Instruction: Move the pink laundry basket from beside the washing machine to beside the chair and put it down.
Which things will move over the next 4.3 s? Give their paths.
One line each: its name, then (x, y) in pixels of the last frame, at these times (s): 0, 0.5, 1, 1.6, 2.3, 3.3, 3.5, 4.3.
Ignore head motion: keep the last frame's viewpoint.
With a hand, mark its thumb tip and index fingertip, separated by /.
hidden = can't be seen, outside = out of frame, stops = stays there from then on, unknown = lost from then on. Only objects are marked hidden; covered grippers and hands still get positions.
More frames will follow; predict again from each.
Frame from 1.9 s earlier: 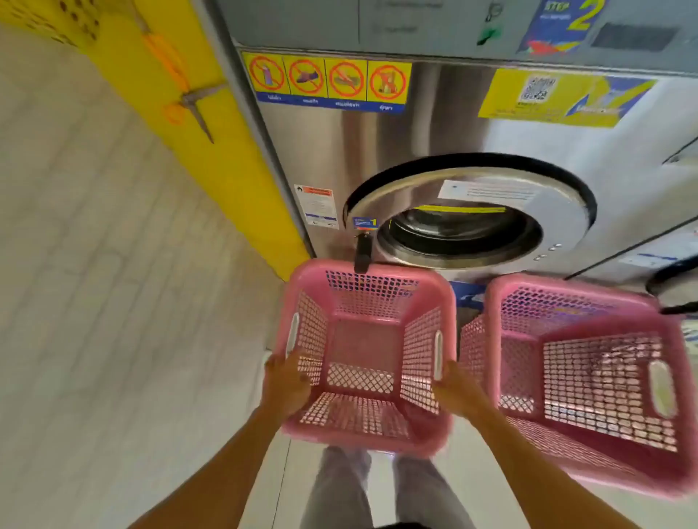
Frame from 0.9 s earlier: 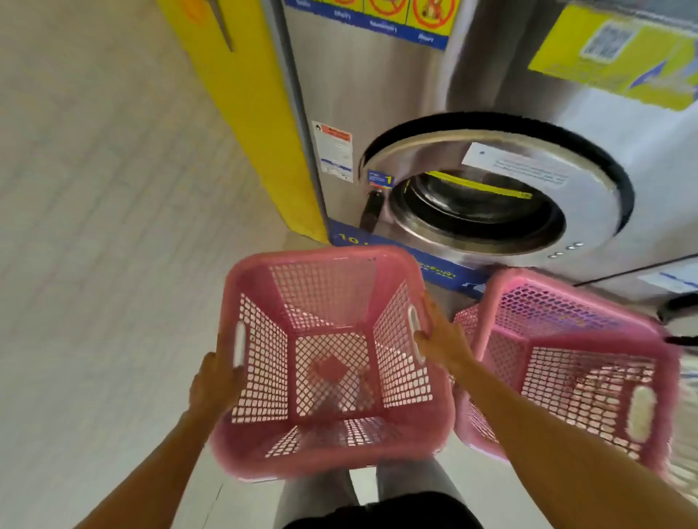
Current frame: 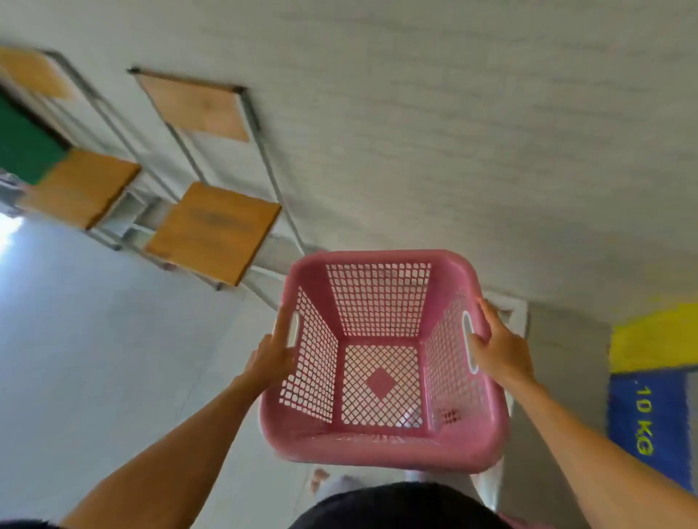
pink square laundry basket: (382, 362) (119, 468) outside outside outside outside outside (2, 267)
left hand: (303, 349)/(289, 298) (35, 506)/outside outside outside outside outside outside (0, 280)/(6, 248)
right hand: (476, 332)/(481, 294) (218, 346)/(216, 308) (58, 338)/(59, 310) outside (1, 259)/(16, 236) outside (12, 282)/(24, 254) (61, 292)/(73, 271)

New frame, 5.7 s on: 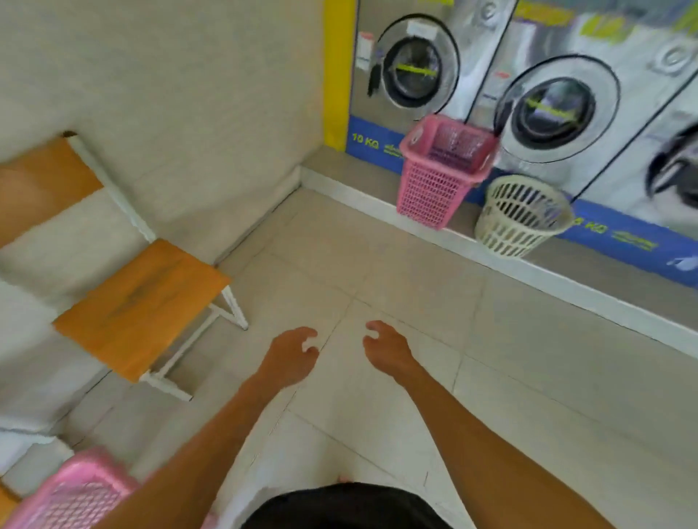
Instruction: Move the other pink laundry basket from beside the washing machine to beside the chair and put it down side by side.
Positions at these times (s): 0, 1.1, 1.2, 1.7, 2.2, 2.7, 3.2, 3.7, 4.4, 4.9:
pink square laundry basket: (445, 169) (445, 169) (445, 169) (445, 169) (445, 171) (438, 185) (433, 192) (421, 195) (395, 206) (390, 255)
left hand: (314, 348)/(316, 333) (426, 173)/(425, 168) (425, 167)/(425, 164) (417, 126)/(417, 126) (424, 116)/(429, 117) (424, 131)/(425, 127) (416, 136)/(422, 123) (410, 138)/(401, 122) (396, 164)/(368, 148) (425, 232)/(388, 241)
right hand: (368, 339)/(366, 327) (464, 188)/(463, 188) (464, 181)/(464, 181) (474, 155)/(474, 158) (484, 146)/(486, 151) (491, 155)/(497, 155) (491, 157)/(501, 155) (483, 148)/(489, 141) (433, 133)/(427, 123) (398, 170)/(383, 158)

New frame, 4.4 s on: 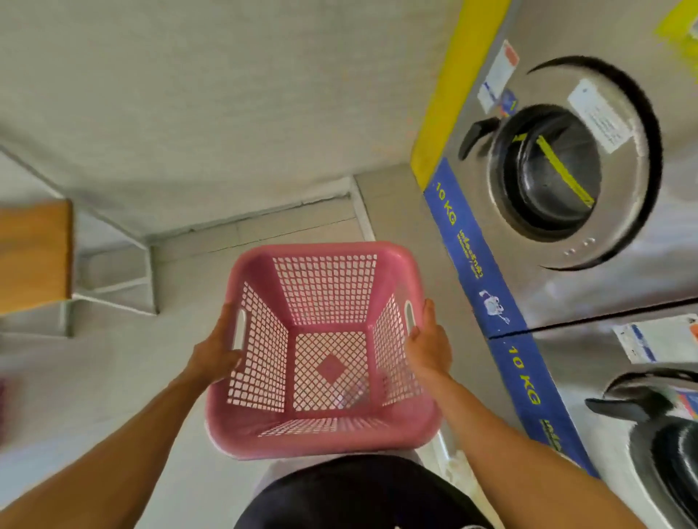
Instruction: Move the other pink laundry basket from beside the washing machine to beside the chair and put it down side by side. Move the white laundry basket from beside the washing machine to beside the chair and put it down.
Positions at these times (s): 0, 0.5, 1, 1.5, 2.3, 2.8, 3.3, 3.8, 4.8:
pink square laundry basket: (325, 351) (190, 454) outside outside outside outside outside outside outside
left hand: (247, 359)/(234, 298) outside outside outside outside outside outside outside outside
right hand: (418, 327)/(433, 300) (239, 371)/(238, 335) (6, 433)/outside outside outside outside (13, 404)/(26, 390) outside outside

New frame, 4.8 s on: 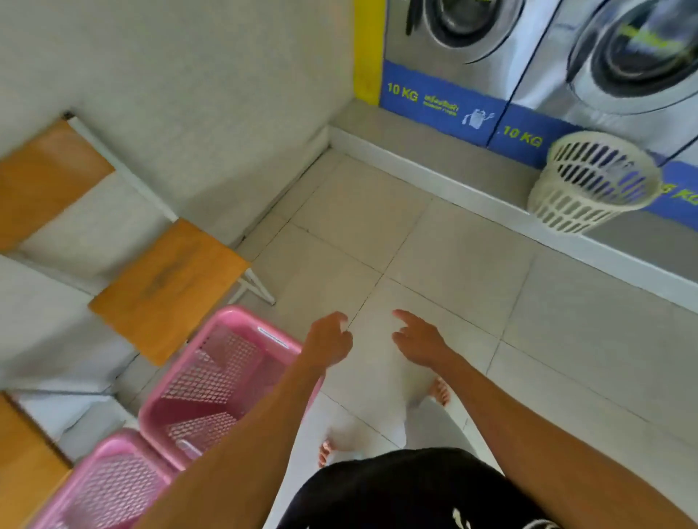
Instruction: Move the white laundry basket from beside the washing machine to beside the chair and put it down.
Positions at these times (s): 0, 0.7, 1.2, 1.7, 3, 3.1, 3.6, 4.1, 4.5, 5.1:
white round laundry basket: (592, 182) (592, 182) (592, 182) (592, 182) (596, 179) (595, 179) (622, 162) (603, 152) (547, 161) (470, 193)
left hand: (343, 333)/(344, 319) (578, 240)/(574, 234) (621, 196)/(616, 195) (633, 159)/(624, 160) (564, 181)/(551, 157) (559, 181)/(550, 156) (590, 154)/(570, 133) (587, 162)/(554, 143) (549, 188)/(512, 176) (501, 241)/(460, 247)
right hand: (398, 335)/(394, 313) (621, 258)/(618, 248) (672, 215)/(669, 211) (685, 181)/(681, 181) (645, 187)/(663, 169) (650, 185)/(663, 169) (688, 156)/(692, 138) (660, 122)/(641, 99) (583, 121)/(558, 98) (474, 134)/(448, 118)

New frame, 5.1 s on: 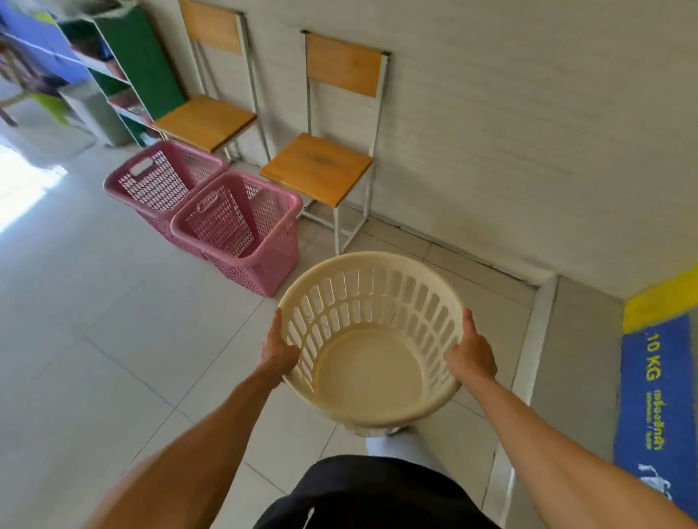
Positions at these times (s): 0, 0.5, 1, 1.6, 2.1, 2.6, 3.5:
white round laundry basket: (371, 341) (352, 276) (324, 246) (320, 240) (322, 254) (323, 272) (317, 251)
left hand: (290, 355)/(278, 303) (290, 305)/(265, 270) (269, 271)/(244, 245) (273, 256)/(254, 239) (296, 269)/(268, 268) (296, 299)/(280, 294) (288, 267)/(277, 268)
right hand: (460, 347)/(470, 307) (423, 258)/(418, 226) (383, 224)/(379, 198) (373, 230)/(368, 212) (366, 243)/(358, 228) (366, 271)/(366, 248) (361, 245)/(357, 242)

